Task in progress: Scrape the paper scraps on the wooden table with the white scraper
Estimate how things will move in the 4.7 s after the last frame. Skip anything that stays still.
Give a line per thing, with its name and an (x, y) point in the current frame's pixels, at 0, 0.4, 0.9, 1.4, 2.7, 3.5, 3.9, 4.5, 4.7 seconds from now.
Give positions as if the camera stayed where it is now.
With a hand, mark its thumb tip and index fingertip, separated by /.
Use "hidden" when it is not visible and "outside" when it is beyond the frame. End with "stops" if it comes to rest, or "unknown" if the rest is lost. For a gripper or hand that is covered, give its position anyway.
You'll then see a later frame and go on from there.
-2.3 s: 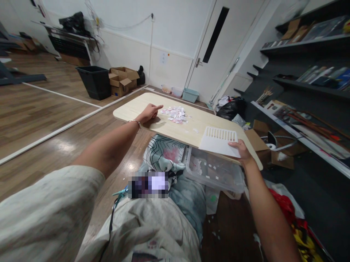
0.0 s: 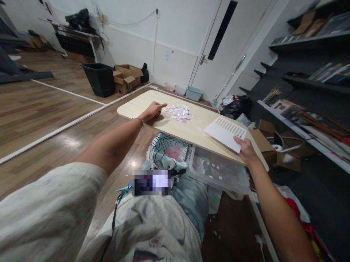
white slotted scraper: (225, 133) (224, 137) (225, 138) (224, 138) (224, 141) (224, 142) (224, 135) stops

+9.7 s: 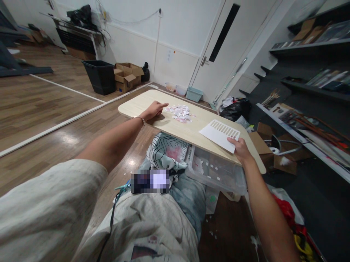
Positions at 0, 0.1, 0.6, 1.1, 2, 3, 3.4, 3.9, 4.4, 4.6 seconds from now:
white slotted scraper: (220, 135) (221, 137) (221, 138) (222, 138) (220, 138) (221, 140) (223, 140) (221, 137) (229, 131) (226, 131)
left hand: (172, 104)/(159, 107) (172, 104)/(159, 108) (171, 104)/(160, 108) (171, 104)/(159, 108) (171, 104)/(159, 107) (171, 104)/(159, 107) (172, 104)/(159, 106) (172, 104)/(158, 108) (170, 110)/(161, 114) (167, 114)/(164, 119)
right hand: (223, 139)/(228, 138) (226, 139)/(229, 139) (225, 140)/(228, 138) (228, 140)/(229, 140) (225, 140)/(226, 138) (229, 141)/(229, 140) (229, 142)/(229, 140) (226, 140)/(228, 138) (229, 133)/(232, 136) (225, 135)/(229, 137)

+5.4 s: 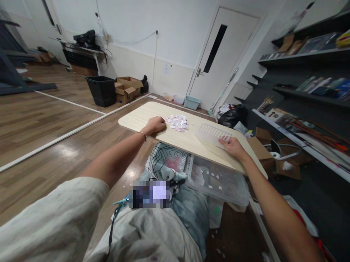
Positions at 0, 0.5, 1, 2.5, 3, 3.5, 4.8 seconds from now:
white slotted scraper: (213, 135) (229, 144) (228, 156) (228, 151) (228, 151) (224, 147) (211, 130)
left hand: (163, 125)/(162, 127) (163, 125)/(161, 127) (160, 139)/(152, 145) (159, 186)/(148, 184) (141, 203)/(142, 187) (158, 185)/(144, 185) (150, 122)/(150, 120)
right hand: (214, 140)/(215, 140) (232, 148)/(233, 149) (234, 156)/(234, 156) (234, 153)/(235, 153) (233, 153)/(234, 153) (228, 149)/(231, 149) (210, 129)/(216, 133)

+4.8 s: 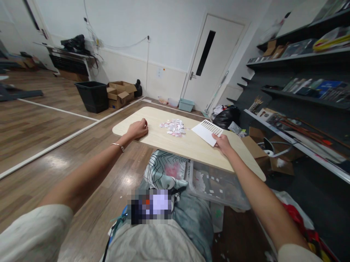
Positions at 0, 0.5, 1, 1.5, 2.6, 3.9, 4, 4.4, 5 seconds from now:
white slotted scraper: (207, 132) (206, 134) (203, 140) (201, 148) (207, 140) (200, 133) (201, 134) (203, 127) (196, 128)
right hand: (207, 132)/(212, 135) (206, 136)/(210, 138) (208, 144)/(210, 145) (206, 153)/(209, 155) (210, 143)/(212, 144) (202, 135)/(205, 135) (204, 135)/(207, 136) (204, 132)/(207, 133) (197, 132)/(200, 133)

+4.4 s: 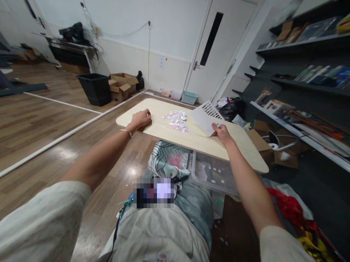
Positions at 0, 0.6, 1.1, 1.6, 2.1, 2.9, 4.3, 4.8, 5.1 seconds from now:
white slotted scraper: (207, 119) (200, 120) (200, 127) (207, 129) (204, 133) (204, 135) (203, 133) (208, 126) (205, 124)
right hand: (207, 123)/(210, 125) (201, 124)/(204, 125) (208, 127)/(206, 126) (213, 127)/(212, 128) (207, 126)/(212, 130) (208, 128)/(211, 133) (207, 126)/(209, 131) (217, 125)/(215, 125) (212, 127)/(212, 126)

